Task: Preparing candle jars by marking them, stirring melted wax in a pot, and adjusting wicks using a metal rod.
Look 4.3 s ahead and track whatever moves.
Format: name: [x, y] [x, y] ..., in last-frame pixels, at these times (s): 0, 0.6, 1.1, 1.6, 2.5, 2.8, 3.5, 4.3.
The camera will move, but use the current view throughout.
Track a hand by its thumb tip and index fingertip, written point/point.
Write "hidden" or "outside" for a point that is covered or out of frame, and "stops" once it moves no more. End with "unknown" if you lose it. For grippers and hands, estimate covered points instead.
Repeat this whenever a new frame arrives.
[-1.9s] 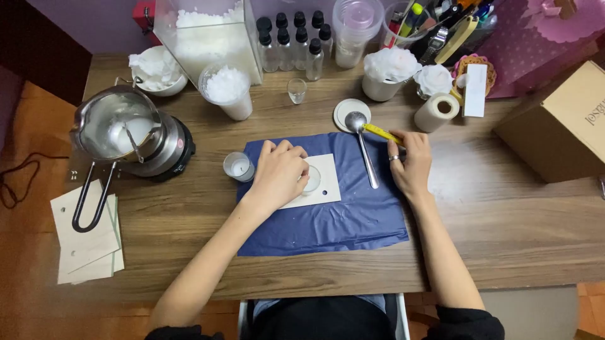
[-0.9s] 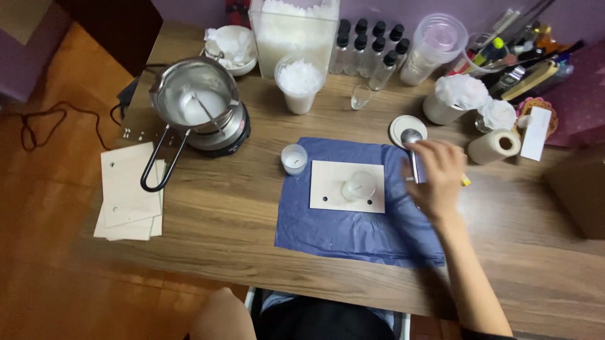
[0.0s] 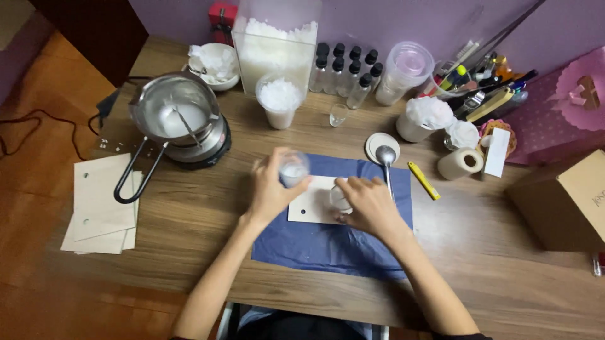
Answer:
small glass candle jar: [293, 170] [321, 188] [322, 188] [314, 187] stops
left hand: [311, 184]/[293, 156] [327, 200]/[324, 169] [338, 208]/[328, 173] [311, 176]/[314, 178] [312, 178]/[315, 180] [313, 179]/[316, 182] [312, 177]/[317, 185] [311, 175]/[314, 187]
right hand: [338, 219]/[338, 186] [339, 207]/[355, 181] [339, 187]/[339, 184] [335, 191]/[331, 184] [322, 189]/[320, 186] [321, 190]/[319, 186] [318, 189]/[316, 185] [313, 193]/[312, 186]

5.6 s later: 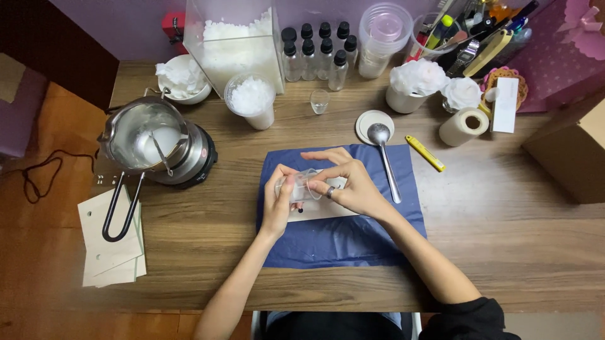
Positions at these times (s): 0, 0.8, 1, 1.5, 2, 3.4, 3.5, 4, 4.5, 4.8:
left hand: [291, 174]/[301, 177] [292, 175]/[301, 178] [295, 177]/[302, 178] [284, 173]/[301, 184] [294, 173]/[310, 183] [293, 172]/[310, 180] [291, 171]/[308, 180] [292, 171]/[308, 182] [294, 172]/[306, 181] [282, 172]/[293, 166]
right hand: [307, 186]/[307, 185] [307, 190]/[307, 188] [308, 186]/[311, 192] [305, 201]/[301, 191] [305, 198]/[306, 197] [304, 199]/[306, 191] [305, 197]/[307, 189] [306, 195]/[307, 195] [305, 195]/[306, 194] [317, 190]/[317, 179]

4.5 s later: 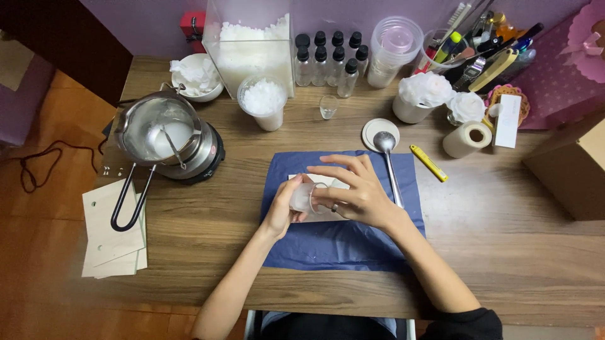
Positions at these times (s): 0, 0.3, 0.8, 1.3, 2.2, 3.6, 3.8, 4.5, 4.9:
small glass candle jar: [305, 197] [305, 181] [314, 188] [296, 173] [277, 166] [313, 146] stops
small glass candle jar: [341, 190] [341, 190] [341, 190] [341, 190] [341, 190] [341, 145] stops
steel melting pot with black handle: [160, 130] [160, 130] [160, 130] [160, 130] [160, 130] [160, 130] [160, 130] [159, 135] [247, 197]
left hand: [301, 174]/[312, 184] [290, 173]/[301, 168] [327, 203]/[298, 168] [307, 185]/[290, 160] [286, 175]/[268, 154] [327, 177]/[307, 133] [245, 209]/[204, 157] [157, 184]/[142, 186] [208, 247]/[205, 222]
right hand: [314, 197]/[314, 196] [326, 192]/[327, 182] [317, 211]/[321, 153] [239, 129]/[236, 130] [198, 112]/[194, 102] [336, 157]/[337, 122] [346, 167]/[349, 145] [325, 235]/[317, 190] [352, 238]/[342, 203]

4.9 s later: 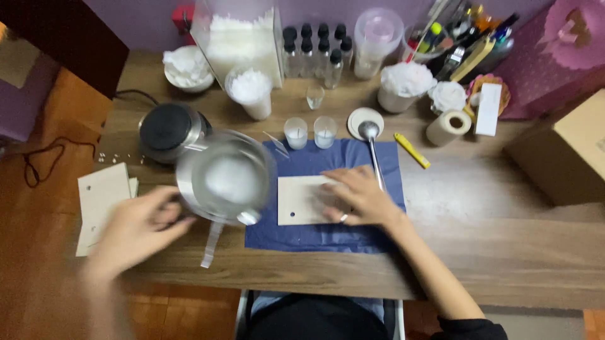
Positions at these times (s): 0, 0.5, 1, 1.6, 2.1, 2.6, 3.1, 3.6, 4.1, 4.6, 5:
steel melting pot with black handle: [227, 178] [309, 190] [309, 190] [309, 191] [307, 186] stops
thin metal stirring rod: [216, 231] [216, 231] [216, 231] [216, 231] [216, 231] [216, 231] [216, 231] [304, 189] stops
left hand: [188, 224]/[185, 200] [261, 216]/[268, 193] [264, 214]/[270, 193] [262, 215]/[272, 194] [263, 210]/[271, 184] [259, 206]/[272, 180] [270, 208]/[284, 183] [311, 218]/[299, 225] [308, 220]/[304, 228] [310, 222]/[303, 230] [306, 215]/[300, 230]
right hand: [327, 218]/[320, 185] [329, 229]/[328, 226] [316, 223]/[321, 226] [319, 227]/[317, 225] [320, 220]/[318, 219] [318, 221]/[315, 218] [317, 223]/[315, 221] [326, 206]/[323, 205] stops

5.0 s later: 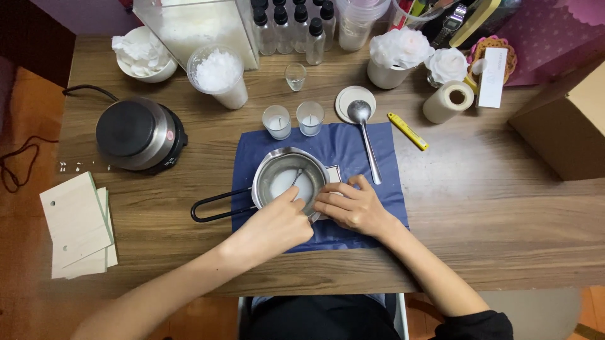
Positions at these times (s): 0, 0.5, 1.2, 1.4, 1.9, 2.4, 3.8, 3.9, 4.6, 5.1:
thin metal stirring rod: [290, 189] [290, 189] [289, 189] [290, 189] [290, 189] [289, 190] [285, 194] [282, 204] stops
left hand: [296, 215]/[291, 232] [302, 216]/[293, 231] [301, 215]/[291, 229] [299, 215]/[291, 230] [300, 220]/[294, 235] [295, 226]/[291, 232] [291, 217]/[290, 224] [291, 249]/[294, 248] [295, 229]/[293, 252] [297, 232]/[296, 252]
right hand: [321, 208]/[315, 206] [321, 207]/[315, 205] [322, 207]/[315, 205] [322, 207]/[315, 205] [322, 207]/[316, 206] [318, 207]/[314, 207] [320, 210]/[313, 207] [316, 215]/[313, 207] [303, 229]/[299, 221] [297, 220]/[299, 217]

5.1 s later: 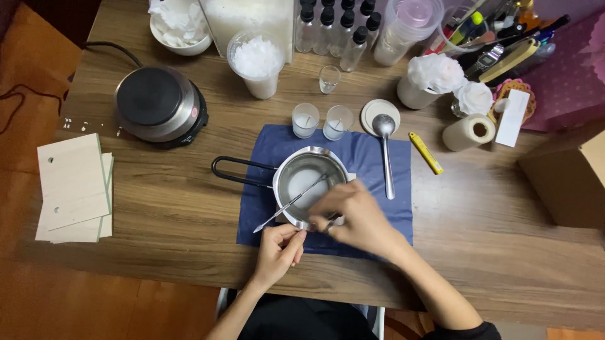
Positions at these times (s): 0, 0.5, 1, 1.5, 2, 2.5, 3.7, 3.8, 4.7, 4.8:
thin metal stirring rod: [290, 203] [280, 203] [391, 148] [380, 174] [380, 185] [391, 194] [360, 261] stops
left hand: [305, 231]/[301, 252] [301, 228]/[299, 241] [291, 230]/[280, 241] [318, 175]/[321, 171] [316, 180]/[315, 184] [287, 165]/[291, 173] [304, 218]/[301, 216] [304, 218]/[301, 217] [308, 226]/[304, 218] [308, 226]/[305, 218]
right hand: [312, 219]/[312, 217] [291, 196]/[299, 196] [372, 163]/[369, 163] [375, 168]/[375, 173] [371, 178]/[373, 184] [373, 188]/[376, 193] [331, 254]/[323, 245] [332, 250]/[324, 244] [320, 254]/[318, 243] [320, 254]/[318, 244]

